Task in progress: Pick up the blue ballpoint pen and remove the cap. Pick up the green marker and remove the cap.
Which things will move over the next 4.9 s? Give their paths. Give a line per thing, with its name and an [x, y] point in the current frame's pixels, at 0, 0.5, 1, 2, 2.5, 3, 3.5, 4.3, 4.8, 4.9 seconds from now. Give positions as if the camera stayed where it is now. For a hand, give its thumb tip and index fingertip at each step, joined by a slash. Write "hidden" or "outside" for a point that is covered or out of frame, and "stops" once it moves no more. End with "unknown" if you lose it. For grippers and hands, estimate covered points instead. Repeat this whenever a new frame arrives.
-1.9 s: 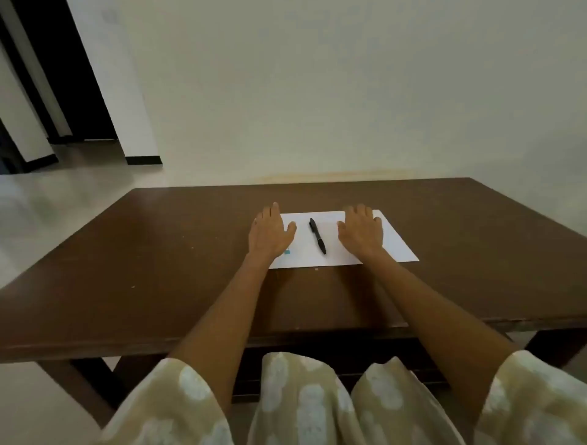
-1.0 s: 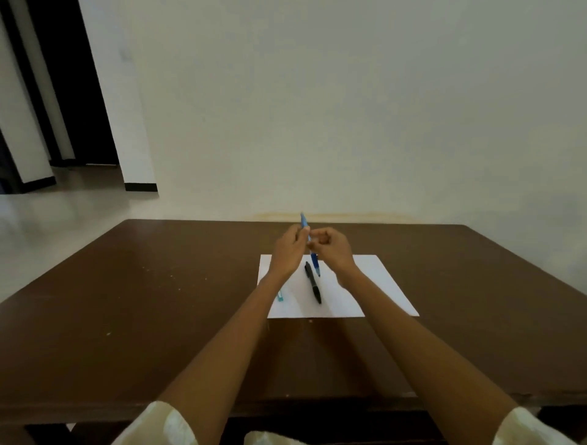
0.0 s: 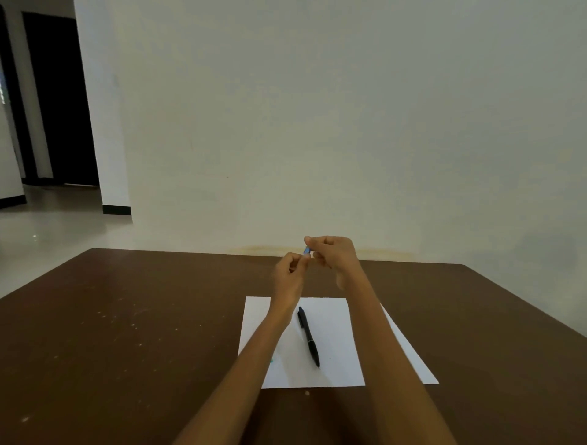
blue mechanical pencil (pen): [306, 254] [292, 282] [300, 290] [323, 304] [319, 304] [330, 311] [370, 335] stops
tiny pencil eraser plug: hidden [294, 246] [296, 255] [334, 288] [351, 303] stops
green lead tube (marker body): [267, 357] [267, 357] [267, 357] [267, 357] [267, 357] [267, 357] [267, 357] [256, 351] [241, 316] [237, 314]
left hand: [305, 252]/[310, 264] [294, 255]/[301, 262] [297, 264]/[305, 268] [325, 276]/[329, 283] [319, 277]/[323, 283] [328, 283]/[326, 288] [317, 299]/[320, 300] [262, 326]/[249, 320] [251, 286]/[251, 295] [248, 284]/[249, 290]
right hand: [305, 238]/[306, 246] [325, 276]/[325, 280] [322, 296]/[325, 298] [358, 276]/[355, 285] [361, 299]/[356, 300] [330, 309]/[330, 311] [367, 335]/[374, 338] [276, 312]/[281, 314] [255, 291]/[256, 293] [253, 289]/[254, 291]

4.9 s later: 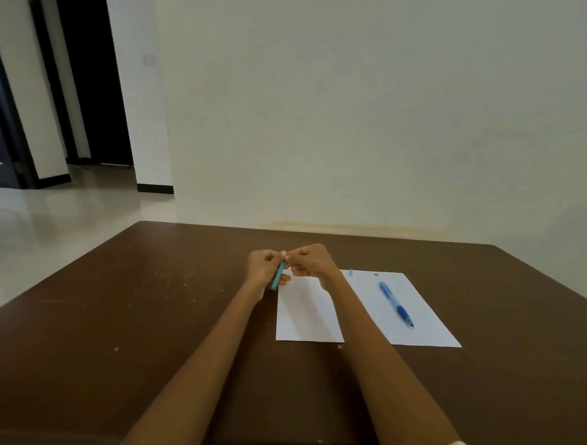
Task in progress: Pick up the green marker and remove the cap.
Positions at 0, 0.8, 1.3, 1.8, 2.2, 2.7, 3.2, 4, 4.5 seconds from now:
green lead tube (marker body): [278, 276] [280, 276] [277, 276] [292, 275] [315, 268] [305, 275] [313, 267] [336, 273] [335, 280]
small green cap: hidden [290, 254] [294, 273] hidden hidden hidden hidden hidden hidden
left hand: [284, 253]/[284, 258] [288, 262]/[286, 259] [285, 264]/[280, 259] [286, 262]/[283, 258] [295, 255]/[298, 257] [266, 268]/[286, 257] [282, 272]/[289, 260] [293, 291]/[285, 272] [288, 283]/[286, 269]
right hand: [288, 257]/[288, 259] [292, 247]/[293, 252] [296, 262]/[298, 267] [298, 266]/[303, 279] [314, 257]/[312, 260] [307, 249]/[301, 255] [321, 247]/[316, 253] [339, 260]/[336, 264] [336, 265]/[334, 269]

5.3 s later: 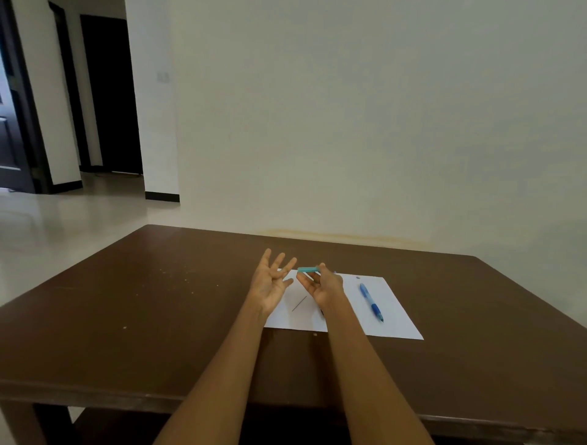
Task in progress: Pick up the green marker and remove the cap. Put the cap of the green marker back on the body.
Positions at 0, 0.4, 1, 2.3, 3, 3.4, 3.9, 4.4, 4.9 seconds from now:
green lead tube (marker body): [308, 270] [302, 269] [294, 268] [274, 269] [278, 259] [279, 265] [280, 274] [276, 290] [276, 290]
small green cap: hidden hidden hidden hidden [284, 254] [284, 258] [285, 264] [279, 281] [279, 279]
left hand: [283, 271]/[271, 251] [286, 278]/[272, 250] [284, 252]/[279, 242] [270, 254]/[271, 254] [278, 255]/[282, 256] [280, 258]/[284, 258] [276, 261]/[281, 270] [271, 280]/[272, 280] [290, 295]/[292, 280]
right hand: [316, 265]/[312, 268] [311, 264]/[305, 267] [298, 270]/[295, 271] [281, 260]/[280, 264] [284, 250]/[283, 252] [285, 253]/[285, 255] [287, 264]/[287, 265] [282, 281]/[281, 278] [315, 287]/[305, 286]

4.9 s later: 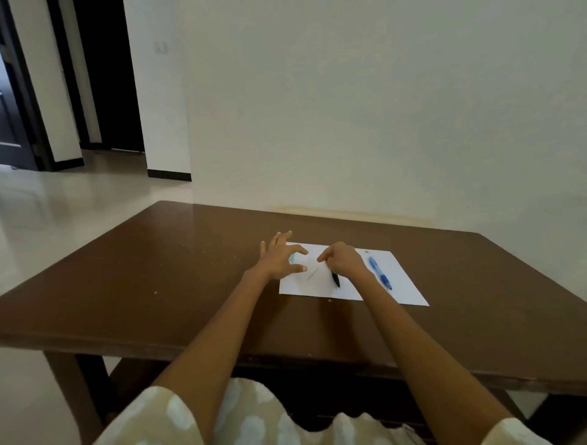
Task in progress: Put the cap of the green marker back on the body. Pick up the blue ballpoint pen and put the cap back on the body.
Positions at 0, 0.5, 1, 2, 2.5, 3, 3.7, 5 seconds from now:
blue mechanical pencil (pen): [380, 273] [380, 273] [380, 273] [380, 273] [380, 273] [381, 274] [382, 276] [354, 207]
left hand: [305, 267]/[306, 253] [307, 279]/[306, 268] [310, 280]/[310, 264] [311, 280]/[312, 264] [313, 280]/[311, 260] [331, 250]/[323, 236] [380, 262]/[370, 261] [355, 208]/[346, 207]
right hand: [329, 259]/[319, 258] [322, 264]/[310, 263] [327, 265]/[313, 265] [327, 264]/[313, 264] [310, 262]/[324, 262] [336, 247]/[344, 253] [410, 236]/[404, 242] [378, 188]/[376, 188]

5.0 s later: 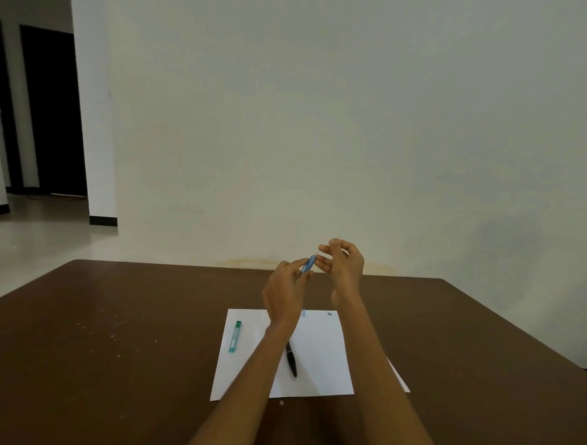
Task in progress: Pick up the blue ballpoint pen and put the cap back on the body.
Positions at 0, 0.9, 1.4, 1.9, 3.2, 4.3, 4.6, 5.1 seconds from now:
blue mechanical pencil (pen): [307, 267] [307, 268] [306, 270] [307, 269] [307, 275] [299, 272] [293, 272] [298, 274]
tiny pencil eraser plug: [329, 314] [329, 314] [329, 314] [329, 314] hidden [306, 260] [298, 258] [304, 261]
right hand: [334, 241]/[332, 241] [330, 246]/[328, 246] [316, 258]/[314, 258] [336, 284]/[333, 281] [317, 258]/[315, 258] [314, 269]/[310, 268] [304, 311]/[307, 304] [315, 270]/[311, 270]

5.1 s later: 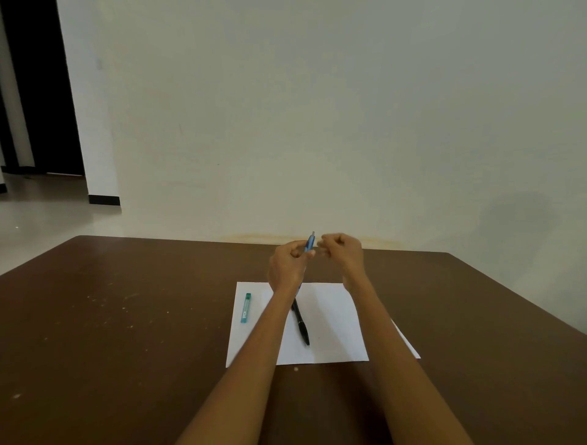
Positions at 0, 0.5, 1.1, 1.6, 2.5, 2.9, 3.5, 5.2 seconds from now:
blue mechanical pencil (pen): [309, 245] [313, 245] [316, 244] [317, 263] [341, 257] [340, 263] stops
small translucent blue cap: hidden hidden hidden [325, 228] [365, 237] [364, 247] stops
left hand: [313, 246]/[308, 240] [315, 245]/[310, 244] [319, 243]/[314, 238] [322, 241]/[319, 240] [275, 257]/[304, 248] [272, 260]/[299, 251] stops
right hand: [326, 241]/[321, 241] [323, 227]/[319, 224] [320, 225]/[321, 234] [317, 230]/[316, 242] [367, 231]/[358, 241] [364, 243]/[357, 252] [368, 243]/[357, 252] [366, 238]/[357, 249]

